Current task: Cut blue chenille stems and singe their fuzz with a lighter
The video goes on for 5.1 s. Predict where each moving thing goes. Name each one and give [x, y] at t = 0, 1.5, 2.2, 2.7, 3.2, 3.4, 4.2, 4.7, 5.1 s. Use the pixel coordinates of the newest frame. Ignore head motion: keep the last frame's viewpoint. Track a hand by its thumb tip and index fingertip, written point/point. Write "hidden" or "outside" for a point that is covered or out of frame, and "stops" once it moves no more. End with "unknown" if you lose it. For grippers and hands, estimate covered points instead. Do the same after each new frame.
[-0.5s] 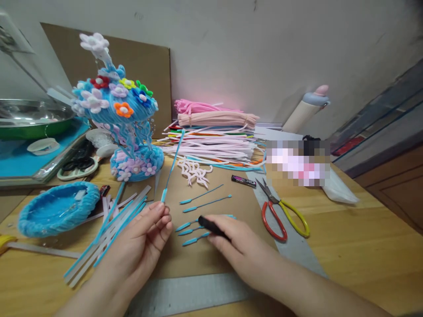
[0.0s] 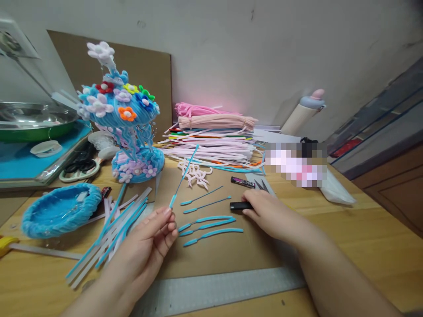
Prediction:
black and purple printed lighter: [243, 182] [222, 226] [229, 229] [229, 222] [223, 217] [225, 216] [229, 220] [226, 228] [225, 230]
blue chenille stem: [184, 177] [190, 178] [190, 179] [191, 179] [192, 180] [196, 182] [211, 193] [225, 209] [226, 210]
left hand: [169, 213]/[171, 211] [174, 216]/[173, 218] [175, 216]/[174, 217] [175, 216]/[175, 218] [178, 216]/[177, 221] [179, 216]/[177, 219] [181, 216]/[175, 220] [190, 227]/[186, 230] [192, 228]/[187, 230]
right hand: [246, 210]/[243, 206] [225, 210]/[219, 234] [234, 219]/[228, 236] [233, 213]/[232, 236] [215, 212]/[214, 218] [224, 202]/[217, 223] [227, 198]/[230, 232] [219, 213]/[232, 244] [217, 218]/[230, 245]

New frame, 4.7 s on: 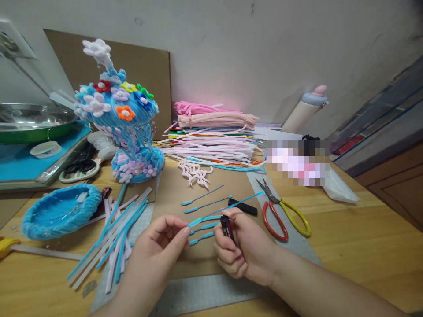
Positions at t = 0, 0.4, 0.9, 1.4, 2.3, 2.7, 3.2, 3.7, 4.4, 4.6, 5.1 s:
black and purple printed lighter: [227, 229] [226, 231] [230, 227] [235, 221] [244, 210] [248, 208] [250, 206] [251, 205] [243, 203] [258, 196] [254, 195]
blue chenille stem: [226, 209] [228, 210] [226, 208] [224, 208] [221, 203] [221, 204] [221, 203] [220, 203] [218, 200] [216, 198] [199, 194]
left hand: [191, 228]/[187, 231] [193, 229]/[188, 231] [192, 227]/[188, 231] [191, 226]/[187, 231] [189, 223]/[185, 229] [188, 223]/[184, 228] [188, 223]/[184, 230] [187, 222]/[184, 228] [185, 221]/[180, 226] [185, 219]/[180, 225] [177, 208]/[174, 211]
right hand: [220, 213]/[234, 244] [218, 218]/[231, 246] [222, 214]/[235, 242] [229, 208]/[241, 237] [238, 198]/[253, 228] [240, 197]/[256, 225] [243, 195]/[259, 224] [244, 194]/[261, 223] [240, 190]/[247, 219] [249, 189]/[258, 207] [245, 190]/[252, 203]

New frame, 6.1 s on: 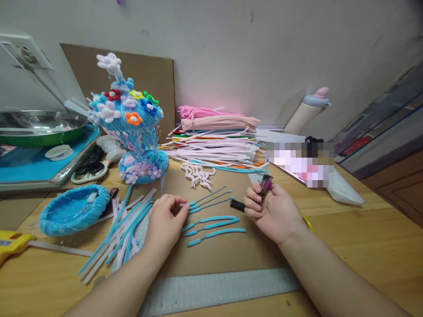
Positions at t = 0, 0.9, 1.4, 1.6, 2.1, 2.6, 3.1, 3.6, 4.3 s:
black lighter: [238, 205] [251, 200] [252, 200] stops
black and purple printed lighter: [265, 187] [258, 193] [250, 182] [248, 196] [236, 225] [223, 223] [227, 222] stops
blue chenille stem: [208, 219] [210, 218] [210, 207] [199, 182] [208, 190] [208, 191] [207, 189] [211, 194] [218, 199]
left hand: [187, 205]/[186, 205] [186, 228]/[186, 231] [185, 219]/[183, 225] [181, 210]/[177, 214] [193, 221]/[187, 221] [194, 222]/[190, 218] [191, 220]/[188, 217] [196, 223]/[191, 220] [197, 225]/[193, 225]
right hand: [260, 181]/[260, 190] [257, 204]/[259, 202] [245, 186]/[242, 187] [250, 180]/[245, 207] [231, 206]/[243, 241] [224, 204]/[218, 229] [218, 231]/[226, 234] [213, 226]/[229, 234] [217, 222]/[230, 220]

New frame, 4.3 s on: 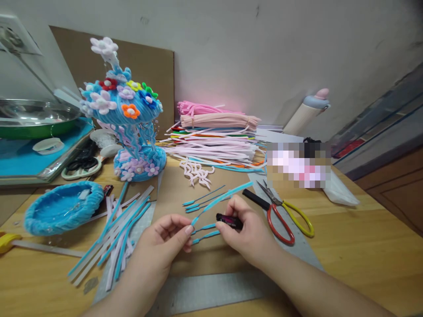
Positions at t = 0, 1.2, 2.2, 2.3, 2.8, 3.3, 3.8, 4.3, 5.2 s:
black lighter: [256, 199] [244, 195] [226, 229] [226, 229] [222, 226] [222, 224] [223, 228] stops
black and purple printed lighter: [229, 222] [243, 184] stops
blue chenille stem: [219, 199] [210, 194] [226, 205] stops
left hand: [196, 226]/[192, 225] [183, 214]/[181, 215] [197, 227]/[193, 230] [197, 227]/[192, 231] [198, 230]/[193, 233] [200, 232]/[195, 235] [201, 232]/[196, 234] [201, 232]/[196, 235] [201, 232]/[197, 245]
right hand: [217, 222]/[230, 220] [242, 200]/[237, 200] [211, 231]/[221, 239] [211, 231]/[222, 239] [214, 227]/[221, 240] [215, 225]/[218, 237] [213, 229]/[215, 239] stops

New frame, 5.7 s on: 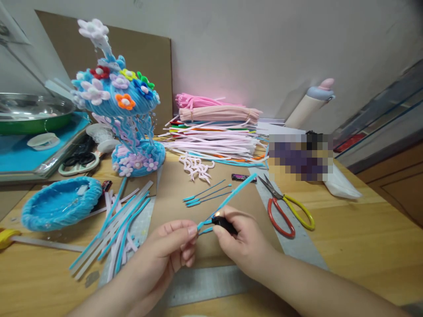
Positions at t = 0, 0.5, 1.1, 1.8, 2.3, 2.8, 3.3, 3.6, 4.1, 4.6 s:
black lighter: [225, 225] [226, 224] [224, 224] [234, 216] [235, 214] [238, 211] [240, 208] [242, 206] [226, 212] [228, 211]
blue chenille stem: [226, 201] [227, 201] [228, 202] [228, 201] [228, 201] [228, 201] [228, 201] [228, 201] [223, 195] [215, 193]
left hand: [198, 228]/[191, 244] [199, 227]/[192, 243] [199, 226]/[194, 240] [199, 226]/[193, 240] [198, 228]/[191, 241] [198, 228]/[191, 241] [198, 228]/[192, 239] [199, 227]/[192, 240] [197, 225]/[193, 225] [197, 226]/[192, 220]
right hand: [214, 227]/[216, 232] [215, 223]/[219, 232] [214, 226]/[217, 233] [223, 216]/[230, 227] [224, 214]/[230, 222] [227, 212]/[233, 221] [229, 209]/[235, 217] [230, 207]/[237, 217] [222, 214]/[226, 224] [220, 212]/[228, 224]

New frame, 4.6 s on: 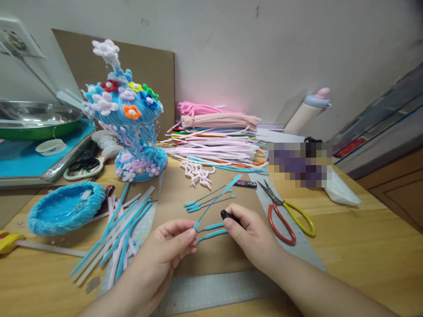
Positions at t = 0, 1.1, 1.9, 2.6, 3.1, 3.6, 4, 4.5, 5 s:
black lighter: [229, 217] [240, 207] [238, 207] [240, 205] [242, 202] [245, 198] [243, 198] [251, 191] [247, 196]
blue chenille stem: [216, 199] [226, 209] [226, 210] [225, 209] [226, 209] [225, 208] [224, 208] [204, 191] [213, 208]
left hand: [199, 231]/[193, 225] [190, 236]/[195, 235] [190, 235]/[195, 235] [189, 234]/[194, 234] [189, 234]/[195, 235] [190, 233]/[194, 234] [190, 234]/[193, 234] [186, 219]/[181, 218] [191, 222]/[191, 222]
right hand: [221, 218]/[229, 230] [236, 208]/[239, 220] [235, 210]/[238, 221] [236, 208]/[237, 219] [239, 204]/[240, 214] [241, 200]/[243, 212] [239, 201]/[239, 213] [248, 196]/[247, 193] [247, 183]/[247, 183]

